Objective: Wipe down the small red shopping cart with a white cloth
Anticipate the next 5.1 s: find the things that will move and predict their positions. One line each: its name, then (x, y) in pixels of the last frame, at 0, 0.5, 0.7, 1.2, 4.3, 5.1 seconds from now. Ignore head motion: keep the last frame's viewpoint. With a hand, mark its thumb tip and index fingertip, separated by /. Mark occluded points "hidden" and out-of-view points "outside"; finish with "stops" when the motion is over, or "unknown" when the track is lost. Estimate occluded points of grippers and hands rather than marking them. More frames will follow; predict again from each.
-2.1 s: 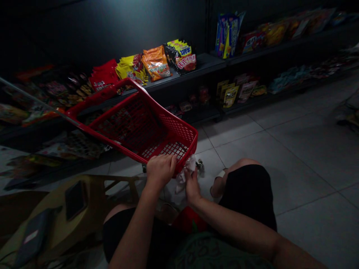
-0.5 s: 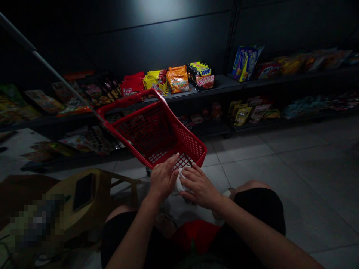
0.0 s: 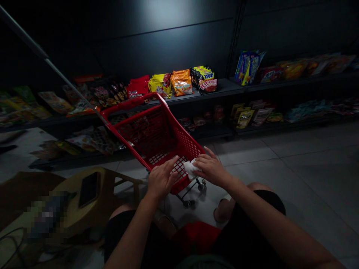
small red shopping cart: (157, 142) (160, 156) (161, 154) (174, 151) (189, 154) (186, 150)
white cloth: (191, 168) (189, 189) (195, 177) (177, 196) (165, 145) (163, 151)
left hand: (176, 171)/(177, 158) (147, 181)/(131, 168) (150, 179)/(145, 161) (148, 168)/(141, 160) (159, 143)/(155, 139) (154, 141)/(153, 138)
right hand: (195, 171)/(192, 167) (197, 195)/(191, 189) (201, 182)/(196, 177) (182, 196)/(182, 193) (161, 139)/(159, 135) (164, 160)/(164, 155)

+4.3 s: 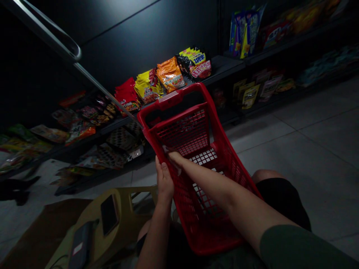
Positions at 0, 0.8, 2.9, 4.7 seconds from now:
small red shopping cart: (199, 164) (195, 160) (187, 163) (186, 162)
white cloth: (170, 155) (170, 169) (187, 231) (230, 222)
left hand: (163, 163)/(157, 156) (157, 161)/(155, 154) (159, 172)/(152, 162) (160, 170)/(153, 159)
right hand: (164, 151)/(162, 146) (173, 178)/(171, 172) (179, 226)/(183, 222) (231, 224)/(232, 226)

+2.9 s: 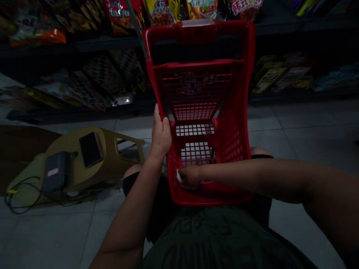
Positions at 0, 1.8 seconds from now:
white cloth: (179, 177) (218, 177)
right hand: (172, 172)/(176, 170) (218, 178)/(218, 180)

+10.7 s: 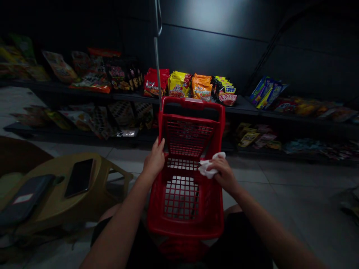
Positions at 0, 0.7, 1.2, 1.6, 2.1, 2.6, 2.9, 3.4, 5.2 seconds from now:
small red shopping cart: hidden (190, 163) (193, 163) (191, 161) (186, 158) (195, 163) (195, 163) (188, 163) (200, 146)
white cloth: (210, 166) (209, 230) (210, 211) (211, 201) (208, 169) (217, 158) (217, 185) (210, 165) (202, 168)
right hand: (216, 174)/(208, 173) (217, 243)/(213, 246) unknown

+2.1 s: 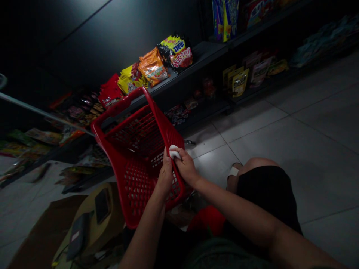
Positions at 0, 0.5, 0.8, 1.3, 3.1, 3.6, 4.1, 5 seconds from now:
small red shopping cart: (142, 157) (153, 156) (153, 155) (150, 159) (155, 136) stops
white cloth: (174, 152) (180, 136) (185, 164) (173, 148) (170, 155) (174, 130) (182, 103) (177, 135)
left hand: (168, 157)/(167, 147) (176, 161)/(174, 149) (175, 158)/(175, 148) (173, 159)/(170, 148) (159, 153)/(169, 146) (158, 150)/(168, 147) (161, 148)/(169, 145) (162, 145)/(172, 143)
right hand: (177, 159)/(172, 153) (179, 143)/(178, 135) (186, 169)/(183, 166) (176, 153)/(171, 149) (170, 159)/(168, 153) (172, 138)/(173, 129) (180, 110)/(178, 100) (175, 140)/(173, 130)

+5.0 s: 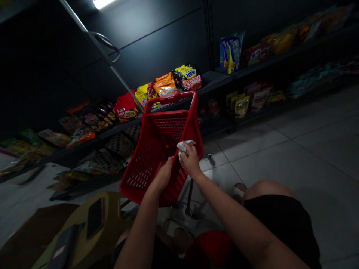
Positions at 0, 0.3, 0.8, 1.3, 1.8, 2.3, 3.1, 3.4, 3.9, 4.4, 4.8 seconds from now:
white cloth: (185, 149) (171, 185) (164, 214) (186, 182) (184, 172) (191, 177) (186, 159) (179, 158) (190, 163) (186, 165) (184, 166)
right hand: (183, 153)/(181, 143) (169, 196)/(165, 183) (167, 213)/(164, 212) (189, 186)/(185, 180) (180, 176)/(186, 165) (190, 174)/(191, 168) (184, 164)/(189, 158) (178, 170)/(178, 155) (187, 166)/(190, 159) (185, 168)/(186, 162) (184, 170)/(184, 162)

